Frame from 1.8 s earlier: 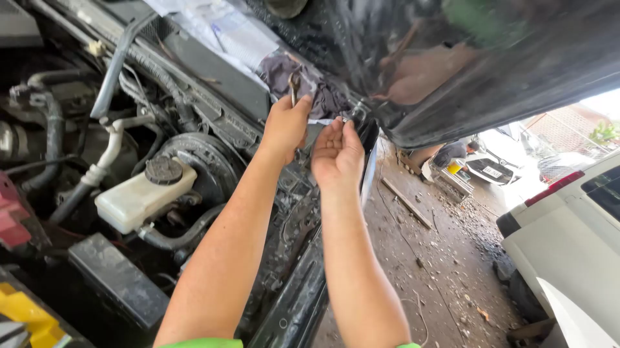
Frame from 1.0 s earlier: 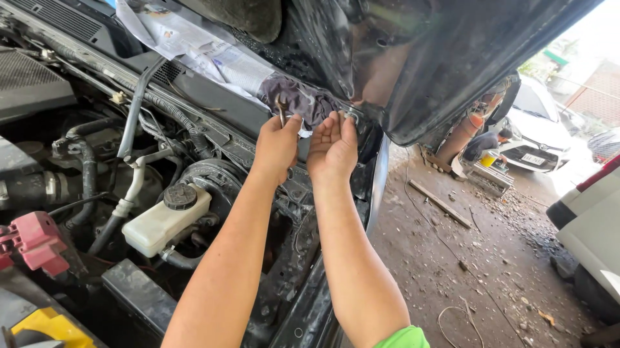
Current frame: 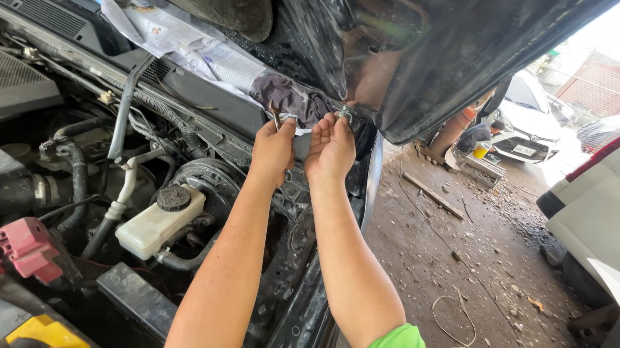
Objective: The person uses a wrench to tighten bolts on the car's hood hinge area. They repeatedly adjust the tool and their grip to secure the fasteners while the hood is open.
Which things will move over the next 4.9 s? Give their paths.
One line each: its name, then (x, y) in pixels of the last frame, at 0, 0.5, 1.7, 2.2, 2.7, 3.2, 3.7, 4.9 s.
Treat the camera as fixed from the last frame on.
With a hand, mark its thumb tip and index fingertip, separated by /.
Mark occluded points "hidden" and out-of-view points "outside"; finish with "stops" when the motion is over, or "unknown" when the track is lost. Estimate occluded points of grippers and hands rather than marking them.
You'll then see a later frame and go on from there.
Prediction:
silver combination wrench: (279, 133) (279, 105) (294, 141) (302, 109) (308, 104) (309, 123) (311, 114) (307, 110)
left hand: (290, 119)/(293, 131) (287, 113)/(286, 116) (278, 151)/(284, 145) (260, 126)/(253, 116) (278, 177)/(272, 179) (281, 182)/(274, 184) stops
right hand: (345, 119)/(337, 116) (341, 119)/(328, 117) (305, 131)/(292, 130) (309, 102)/(300, 97) (322, 98)/(306, 94) (325, 116)/(321, 111) (314, 110)/(310, 106) (323, 108)/(315, 103)

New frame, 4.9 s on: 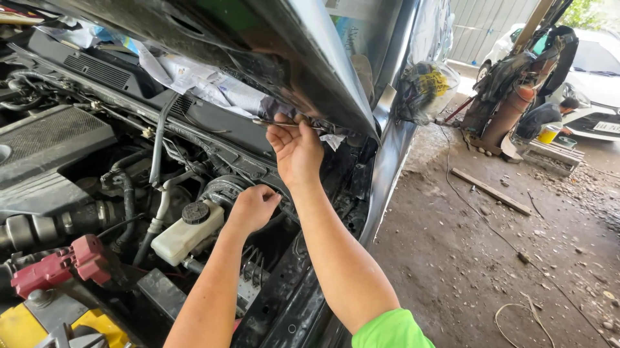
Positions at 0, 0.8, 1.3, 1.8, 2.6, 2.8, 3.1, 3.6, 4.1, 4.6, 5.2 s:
silver combination wrench: (289, 125) hidden hidden hidden hidden hidden hidden hidden (397, 240) (422, 269) (426, 277)
small metal bolt: hidden hidden hidden hidden hidden hidden hidden (304, 153) (365, 209) (383, 244) (382, 254)
left hand: (279, 197)/(273, 197) (323, 147)/(319, 137) (331, 138)/(328, 129) (319, 137)/(325, 145) (321, 129)/(329, 141) (322, 128)/(332, 137) (322, 134)/(333, 142) (299, 155)/(306, 154) (356, 207)/(366, 201) (377, 245)/(389, 234) (376, 255)/(391, 246)
right hand: (304, 121)/(295, 117) (304, 139)/(299, 128) (305, 136)/(305, 125) (318, 148)/(317, 150) (322, 148)/(315, 144) (321, 148)/(317, 145) (322, 149)/(318, 143) (322, 153)/(318, 154) (362, 219)/(375, 198) (382, 256)/(400, 237) (385, 263)/(405, 245)

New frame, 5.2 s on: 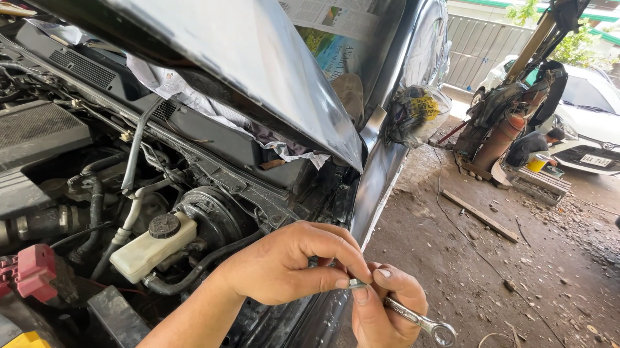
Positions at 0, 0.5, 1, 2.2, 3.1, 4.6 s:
silver combination wrench: (402, 310) (400, 318) (400, 315) (395, 301) (263, 204) (263, 217)
small metal bolt: (356, 283) (352, 288) (354, 292) (349, 266) (331, 195) (300, 152)
left hand: (347, 285)/(364, 278) (345, 287)/(360, 280) (345, 291)/(361, 285) (338, 270)/(351, 265) (252, 222)/(256, 222) (263, 220)/(260, 223)
right hand: (361, 292)/(383, 274) (357, 298)/(377, 284) (357, 296)/(376, 284) (347, 277)/(362, 259) (338, 203)/(337, 192) (302, 154)/(299, 153)

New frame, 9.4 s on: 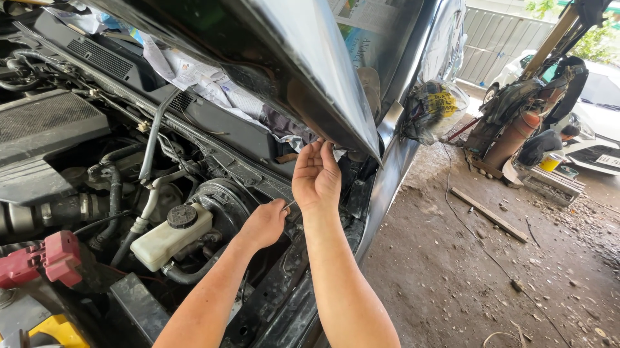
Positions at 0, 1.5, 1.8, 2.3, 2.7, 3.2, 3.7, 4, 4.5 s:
silver combination wrench: (287, 207) (284, 159) (289, 163) (300, 143) (293, 149) (299, 136) (308, 135) (299, 136) (300, 136)
left hand: (287, 209)/(282, 212) (264, 169)/(266, 157) (264, 171)/(269, 160) (256, 164)/(252, 154) (254, 162)/(250, 154) (254, 161)/(250, 157) (255, 163)/(253, 161) stops
right hand: (331, 143)/(326, 142) (296, 153)/(287, 151) (290, 157)/(278, 156) (295, 135)/(286, 133) (294, 144)/(286, 138) (308, 128)/(294, 131) stops

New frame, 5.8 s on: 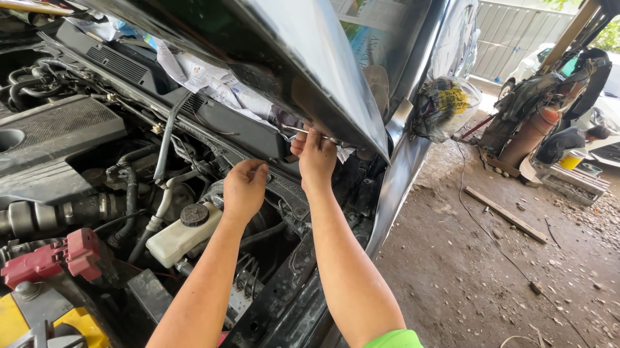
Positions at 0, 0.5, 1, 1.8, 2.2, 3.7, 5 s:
silver combination wrench: (309, 133) (307, 130) (294, 133) (296, 128) (297, 125) hidden hidden
left hand: (265, 164)/(265, 163) (286, 115)/(300, 129) (284, 120)/(285, 127) (287, 118)/(296, 128) (276, 111)/(277, 112) (326, 139)/(327, 139) (330, 138)/(328, 143)
right hand: (316, 124)/(303, 125) (318, 124)/(304, 129) (312, 130)/(303, 127) (310, 133)/(310, 129) (311, 125)/(301, 122) (331, 143)/(318, 137) (326, 145)/(315, 143)

